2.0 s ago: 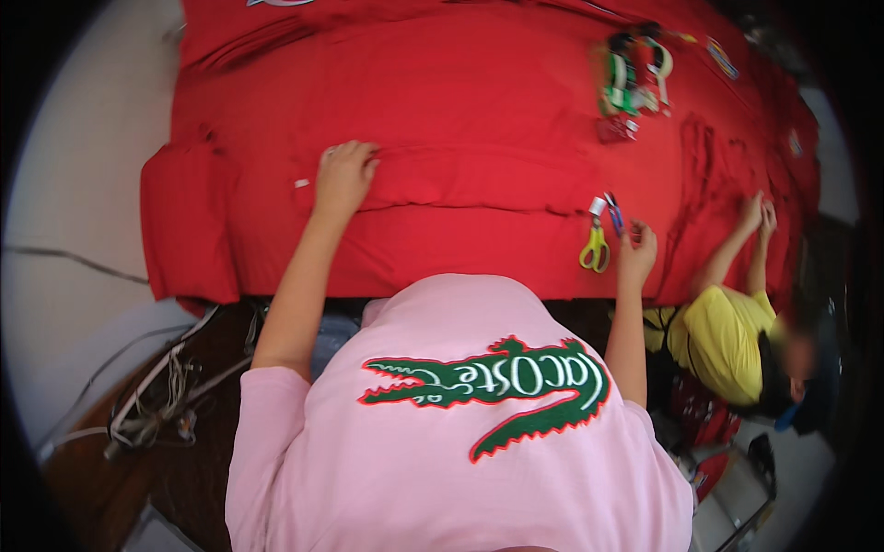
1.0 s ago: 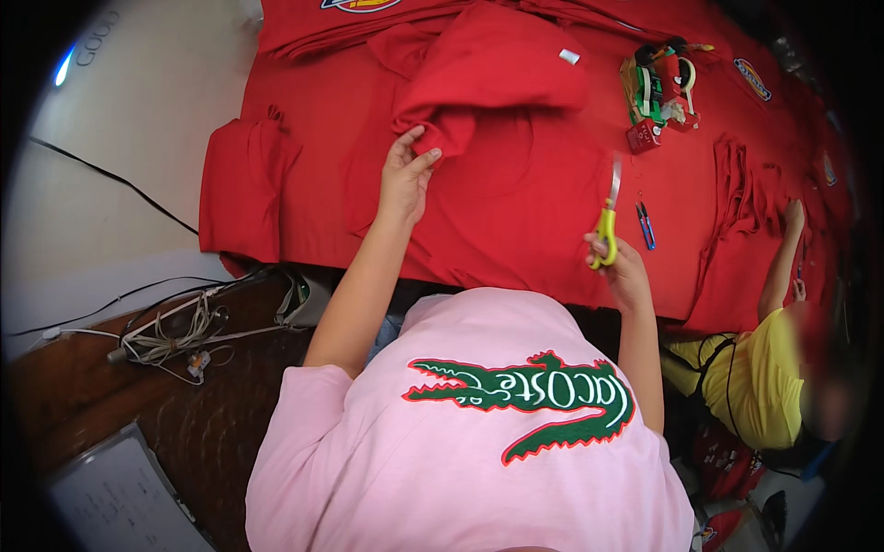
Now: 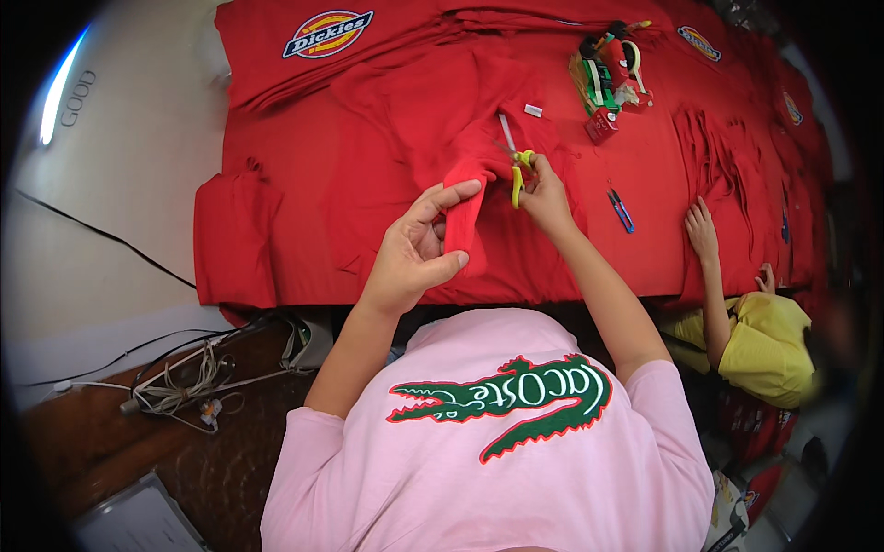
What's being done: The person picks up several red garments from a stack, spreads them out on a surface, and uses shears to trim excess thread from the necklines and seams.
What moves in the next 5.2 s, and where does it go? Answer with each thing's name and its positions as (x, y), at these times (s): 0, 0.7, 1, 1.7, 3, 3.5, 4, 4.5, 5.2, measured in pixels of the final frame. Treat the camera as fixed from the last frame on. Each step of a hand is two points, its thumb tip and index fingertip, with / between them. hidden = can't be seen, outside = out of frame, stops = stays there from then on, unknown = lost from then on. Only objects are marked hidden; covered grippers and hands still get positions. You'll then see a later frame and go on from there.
yellow-handled scissors: (515, 159) (456, 166) (569, 224) (549, 239) (543, 238) (544, 232) (540, 226) (537, 226) (528, 221)
red sleeveless Dickies shirt: (463, 138) (435, 147) (453, 126) (460, 132) (458, 123) (458, 124) (451, 122) stops
left hand: (463, 260)/(470, 185) (459, 237)/(448, 199) (514, 222)/(494, 164) (519, 218)/(494, 160) (506, 200)/(488, 156) (519, 214)/(493, 158) (513, 207)/(487, 153) (505, 197)/(480, 150) (493, 194)/(470, 148)
right hand: (519, 185)/(523, 163) (463, 203)/(469, 189) (560, 260)/(578, 253) (553, 271)/(570, 257) (547, 271)/(567, 266) (545, 266)/(567, 267) (539, 257)/(559, 252) (537, 259)/(558, 262) (529, 253)/(549, 253)

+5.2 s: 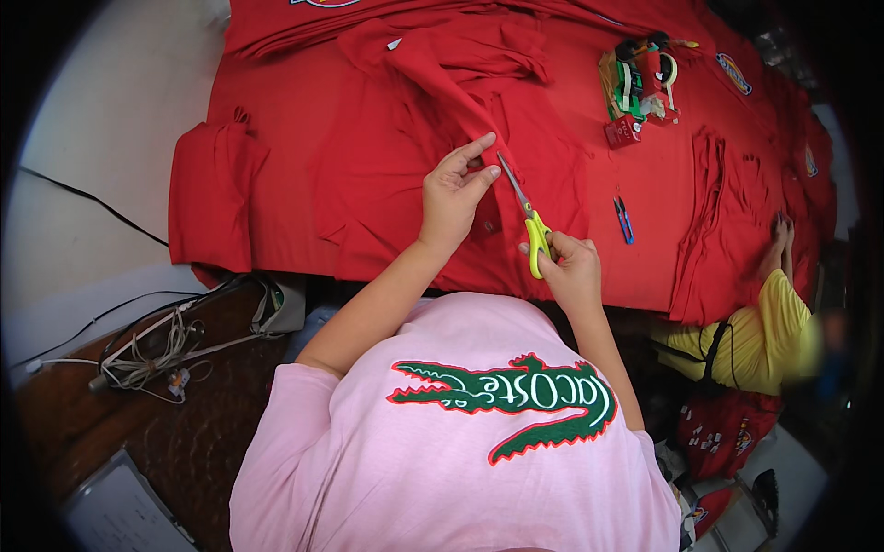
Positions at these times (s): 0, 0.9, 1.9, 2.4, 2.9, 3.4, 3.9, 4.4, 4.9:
yellow-handled scissors: (530, 217) (525, 200) (528, 196) (525, 196) (522, 198) (522, 194) (520, 189) (520, 197) (516, 198)
left hand: (500, 184)/(483, 131) (502, 180)/(482, 122) (504, 179)/(480, 119) (500, 168)/(482, 119) (493, 160)/(475, 114) (493, 162)/(473, 112) (495, 172)/(474, 113) (493, 164)/(466, 105) (484, 166)/(454, 104)
right hand: (527, 251)/(547, 253) (521, 232)/(545, 237) (521, 230)/(546, 236) (522, 226)/(550, 235) (520, 229)/(544, 238) (515, 226)/(541, 238) (516, 223)/(543, 231) (517, 230)/(542, 238) (512, 232)/(541, 233)

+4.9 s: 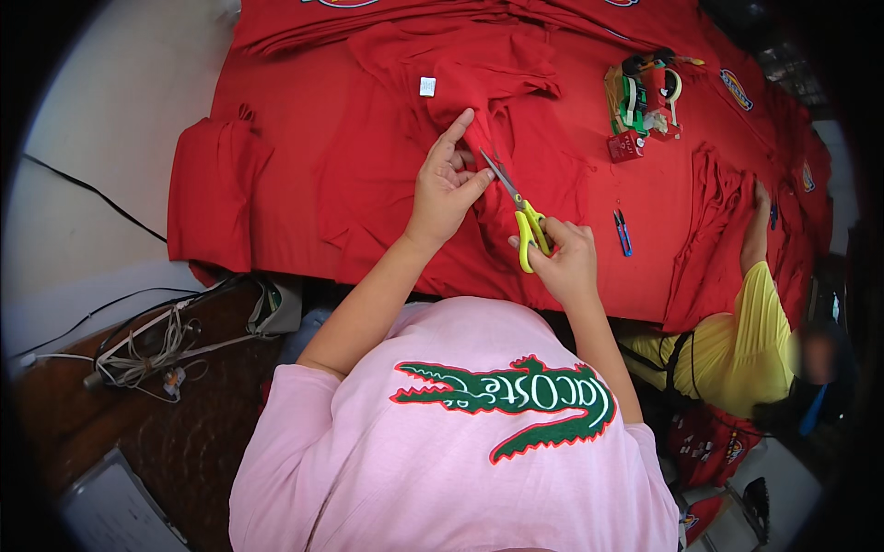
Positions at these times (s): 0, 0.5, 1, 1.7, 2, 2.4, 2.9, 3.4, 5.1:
yellow-handled scissors: (521, 208) (520, 202) (516, 199) (513, 195) (514, 193) (510, 190) (523, 186) (632, 241) (636, 241)
red sleeveless Dickies shirt: (470, 99) (471, 102) (473, 100) (473, 101) (472, 101) (478, 105) (478, 108) (483, 143) (409, 166)
left hand: (492, 177)/(465, 113) (492, 180)/(467, 116) (485, 169)/(464, 115) (485, 161)/(465, 113) (486, 165)/(464, 112) (483, 163)/(460, 108) (480, 167)/(456, 111) (497, 188)/(488, 135) (241, 238)/(242, 230)
right hand: (516, 242)/(544, 244) (519, 235)/(542, 239) (513, 234)/(539, 235) (507, 230)/(538, 235) (510, 227)/(536, 234) (506, 226)/(534, 230) (521, 216)/(535, 224) (634, 259)/(645, 253) (663, 249)/(660, 235)

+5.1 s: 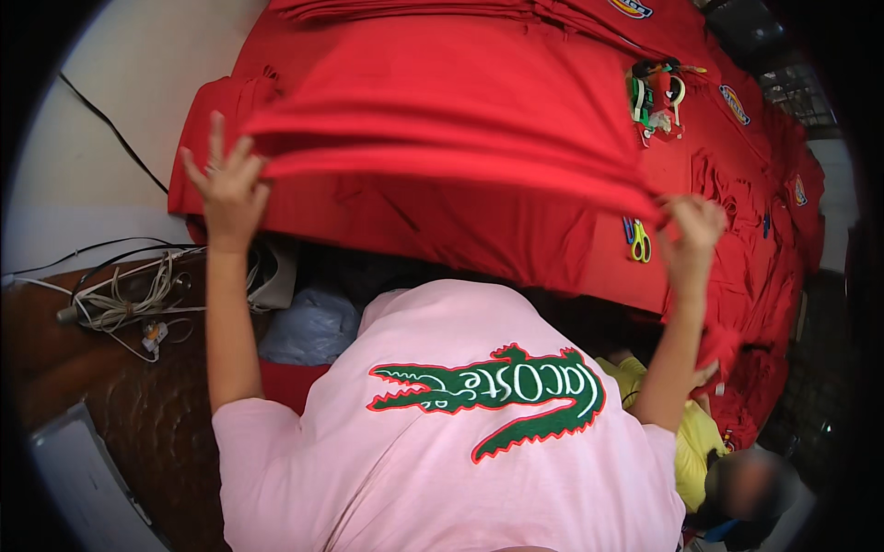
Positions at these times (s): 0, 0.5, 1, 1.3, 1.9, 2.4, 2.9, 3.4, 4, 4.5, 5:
red sleeveless Dickies shirt: (449, 110) (455, 137) (448, 142) (450, 169) (475, 146) (459, 162) (493, 146) (487, 237) outside (428, 39) (463, 53)
left hand: (256, 174)/(260, 163) (316, 188)/(312, 187) (396, 187)/(392, 179) (372, 261)/(372, 258) (413, 183)/(421, 163) (364, 158)/(418, 95) (455, 214)/(470, 205) (346, 172)/(371, 177) unknown
right hand: (671, 226)/(670, 210) (599, 233)/(603, 217) (534, 198)/(537, 189) (528, 273)/(535, 267) (522, 183)/(531, 150) (554, 154)/(545, 143) (658, 167)/(533, 57) (709, 145)/(695, 119) unknown

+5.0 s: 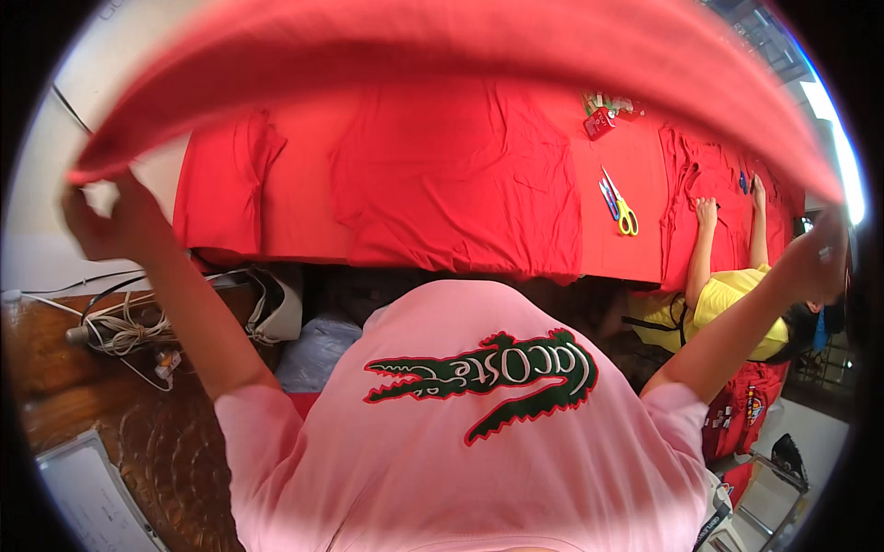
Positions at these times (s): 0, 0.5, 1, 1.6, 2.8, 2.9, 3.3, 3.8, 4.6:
red sleeveless Dickies shirt: (456, 41) (463, 189) (466, 198) (443, 219) (448, 179) (450, 174) (469, 162) (458, 112) (458, 158)
left hand: (115, 143)/(95, 152) (328, 275)/(321, 262) (325, 255)/(317, 247) (312, 301)/(306, 301) (363, 184)/(359, 170) (377, 178)/(371, 161) (414, 122)/(432, 135) (351, 37)/(374, 38) (362, 141)/(367, 148)
right hand: (802, 212)/(809, 203) (582, 305)/(584, 296) (591, 269)/(591, 262) (600, 297)/(599, 293) (533, 199)/(539, 199) (532, 191)/(534, 192) (556, 140)/(544, 137) (584, 49)/(557, 54) (545, 143)/(538, 156)

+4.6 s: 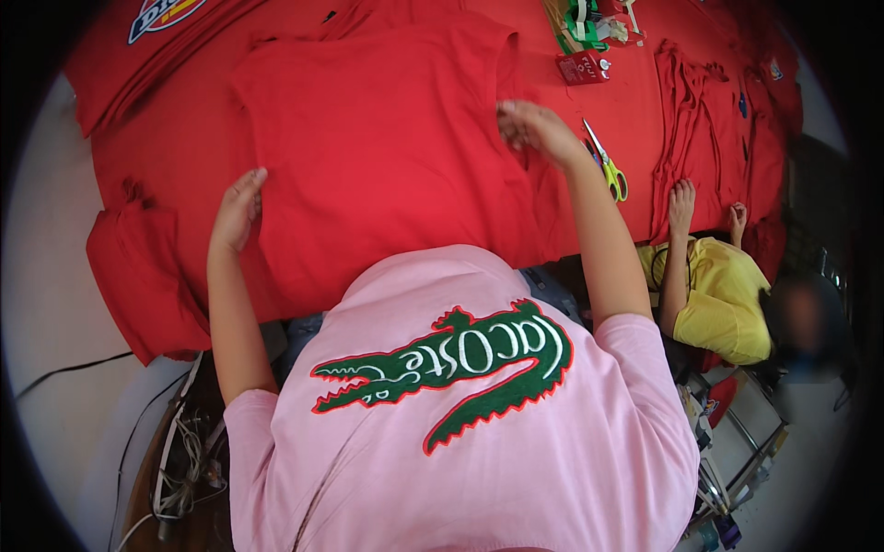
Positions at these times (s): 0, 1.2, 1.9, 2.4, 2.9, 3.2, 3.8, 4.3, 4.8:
red sleeveless Dickies shirt: (387, 152) (388, 178) (393, 171) (383, 166) (465, 218) (439, 200) (430, 173) (416, 175) (425, 146)
left hand: (258, 167)/(267, 169) (133, 97)/(121, 77) (372, 275)/(335, 231) (343, 220)/(321, 191) (252, 289)/(248, 261) (306, 310)/(306, 292) (378, 258)/(346, 225) (381, 232)/(371, 203) (374, 60)/(365, 60)
right hand: (507, 106)/(497, 117) (688, 40)/(700, 43) (452, 261)/(451, 249) (536, 201)/(516, 197) (661, 259)/(656, 255) (571, 255)/(579, 246) (377, 126)/(391, 109) (504, 85)/(512, 58) (498, 141)/(529, 102)

